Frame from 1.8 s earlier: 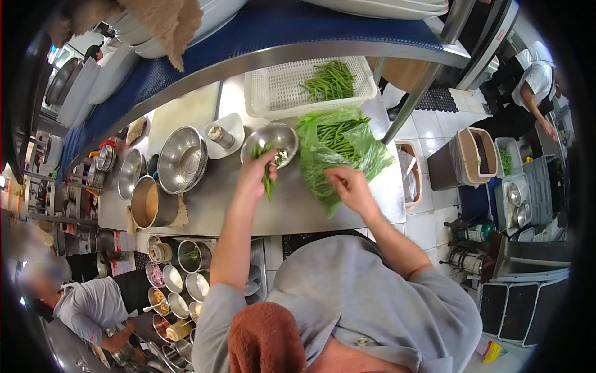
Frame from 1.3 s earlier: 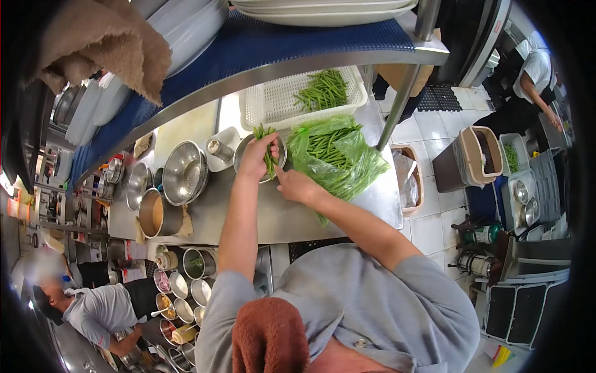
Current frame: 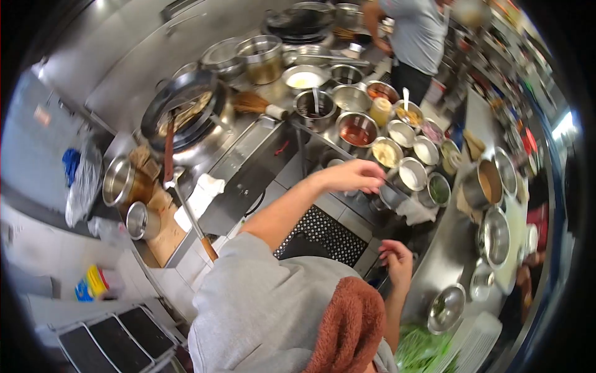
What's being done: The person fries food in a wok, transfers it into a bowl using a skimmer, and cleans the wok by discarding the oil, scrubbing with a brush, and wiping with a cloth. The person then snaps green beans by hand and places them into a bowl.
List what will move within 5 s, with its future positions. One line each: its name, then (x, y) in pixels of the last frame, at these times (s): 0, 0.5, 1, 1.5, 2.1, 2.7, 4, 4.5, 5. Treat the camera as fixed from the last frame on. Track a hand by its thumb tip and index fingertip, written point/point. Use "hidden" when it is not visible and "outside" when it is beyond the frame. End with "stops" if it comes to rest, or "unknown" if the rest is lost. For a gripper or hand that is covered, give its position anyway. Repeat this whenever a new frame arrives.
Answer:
wire skimmer with wooden handle: (174, 117) (159, 100) (157, 99) (159, 88) (169, 69) (152, 87) (155, 94) (174, 73) (180, 69)
fine mesh strainer with metal handle: hidden (182, 97) (180, 91) (195, 70) (177, 68) (183, 66) (179, 72) (181, 68) (187, 56)
left hand: (380, 184)/(384, 181) (179, 153)/(176, 150) (163, 163)/(155, 156) (165, 143)/(163, 144) (164, 149)/(164, 148) (141, 148)/(142, 148) (137, 153)/(138, 153) (155, 133)/(156, 137) (159, 134)/(163, 137)
right hand: (390, 255)/(384, 242) (285, 158)/(282, 155) (214, 108)/(212, 96) (228, 92)/(222, 91) (247, 78)/(237, 76) (235, 83)/(231, 77) (227, 90)/(224, 83) (233, 107)/(229, 97) (240, 89)/(235, 81)

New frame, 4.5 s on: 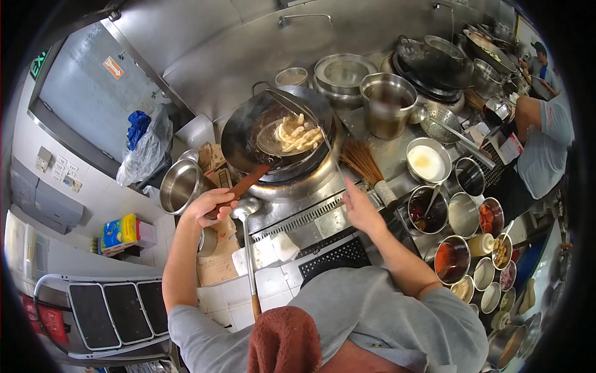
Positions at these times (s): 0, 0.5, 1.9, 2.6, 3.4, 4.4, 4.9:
wire skimmer with wooden handle: (282, 138) (286, 130) (256, 118) (231, 136) (227, 143) (233, 144) (217, 127)
fine mesh strainer with metal handle: (292, 105) (305, 89) (298, 129) (284, 92) (239, 146) (274, 136) (252, 141)
left hand: (232, 193)/(231, 196) (237, 195)/(242, 197) (245, 214)/(243, 208) (242, 235)/(240, 228) (252, 232)/(250, 226) (258, 232)/(256, 226) (237, 221)/(236, 215)
right hand: (346, 197)/(345, 178) (363, 173)/(360, 155) (356, 161)/(349, 154) (351, 140)/(345, 129) (309, 165)/(301, 159) (362, 151)/(350, 138) (333, 156)/(324, 148)

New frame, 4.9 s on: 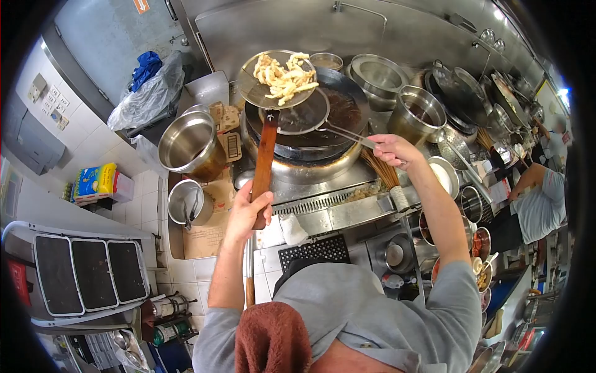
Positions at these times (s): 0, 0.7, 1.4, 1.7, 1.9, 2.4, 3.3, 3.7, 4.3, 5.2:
wire skimmer with wooden handle: (277, 81) (277, 76) (281, 91) (275, 90) (270, 96) (283, 103) (271, 102) (274, 106) (317, 122) (327, 141)
fine mesh strainer with metal handle: (300, 110) (327, 90) (301, 112) (314, 110) (340, 85) (323, 48) (241, 50) (193, 98) (196, 151) (185, 150)
left hand: (271, 193)/(268, 186) (270, 192)/(266, 182) (270, 203)/(265, 193) (260, 209)/(256, 201) (253, 217)/(250, 209) (270, 222)/(269, 210) (288, 202)/(288, 195) (293, 205)/(291, 201) (289, 208)/(295, 202) (311, 203)/(310, 205)
right hand: (379, 150)/(367, 139) (375, 140)/(372, 126) (366, 157)/(359, 144) (395, 162)/(385, 149) (400, 154)/(396, 139) (386, 98)/(386, 89) (285, 57)/(280, 54) (241, 139)/(238, 128) (301, 262)/(291, 230) outside

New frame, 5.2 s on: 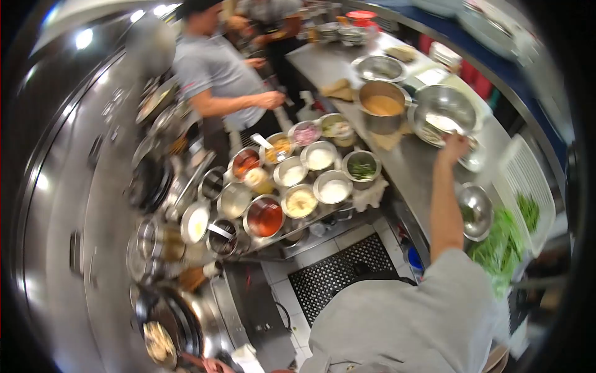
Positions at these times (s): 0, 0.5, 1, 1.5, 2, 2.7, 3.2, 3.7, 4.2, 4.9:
wire skimmer with wooden handle: (161, 345) (151, 342) (137, 309) outside outside hidden hidden hidden hidden hidden
perforated steel colander bowl: (443, 112) (190, 257) (143, 323) (157, 300) (287, 175) (445, 110) (435, 121) stops
left hand: (206, 353)/(205, 355) outside/(199, 369) outside outside outside (214, 348)/(212, 342) (225, 327)/(224, 320) (231, 315)/(233, 305) (248, 307)/(250, 300) (243, 316)/(246, 312)
right hand: (455, 130)/(455, 131) (200, 252)/(193, 244) (142, 315)/(146, 315) (165, 291)/(167, 289) (317, 182)/(318, 180) (458, 130)/(461, 135) (364, 224)/(362, 228) (419, 269)/(422, 270) (386, 259)/(387, 260) (366, 201)/(365, 204)

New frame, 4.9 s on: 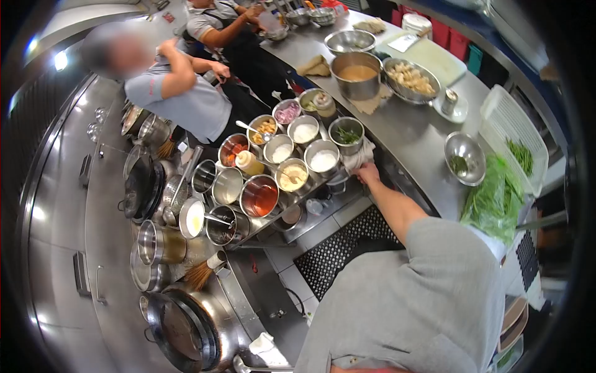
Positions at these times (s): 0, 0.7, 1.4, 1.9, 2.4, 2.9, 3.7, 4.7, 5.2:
long steel ladle with wooden grip: (273, 372) (273, 372) outside (176, 324) (178, 311) (166, 336) outside (171, 325) outside
left hand: (252, 297)/(255, 293) (261, 356)/(255, 352) (311, 362)/(311, 366) (304, 345)/(302, 345) (378, 333)/(379, 331) (371, 338)/(374, 336) (381, 328)/(383, 322) (360, 344)/(361, 342) (374, 328)/(376, 326)
right hand: (357, 167)/(357, 170) (361, 216)/(365, 218) (285, 349)/(278, 347) (191, 337)/(188, 332) (172, 316)/(176, 315) (155, 344)/(157, 339) outside (163, 332)/(169, 333) outside

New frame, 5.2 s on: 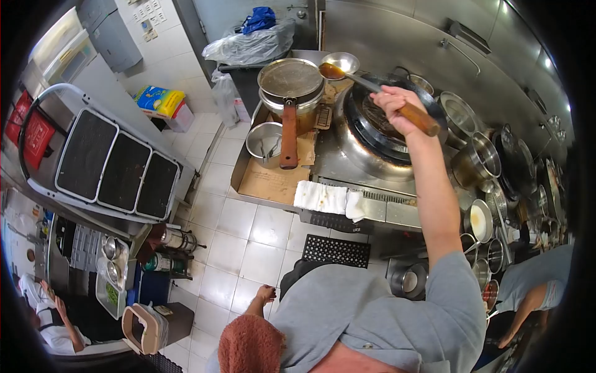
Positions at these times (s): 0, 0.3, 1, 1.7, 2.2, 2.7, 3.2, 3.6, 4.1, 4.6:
long steel ladle with wooden grip: (374, 88) (336, 98) (442, 149) (461, 166) (445, 147) (433, 146) (399, 95) (344, 96) (433, 138) (429, 123)
left hand: (275, 287)/(274, 288) (275, 290)/(274, 291) (266, 114)/(266, 118) (305, 113)/(306, 115) (274, 105)/(272, 108) (268, 172)/(268, 176) (266, 292)/(265, 294) (276, 290)/(276, 290) (266, 273)/(267, 273) (274, 274)/(274, 275)
right hand: (385, 86)/(381, 92) (342, 124)/(344, 120) (442, 180)/(444, 166) (450, 187)/(452, 183) (441, 173)/(441, 166) (438, 152)/(439, 155) (412, 95)/(407, 99) (342, 116)/(343, 110) (434, 162)/(435, 152) (439, 122)/(437, 127)

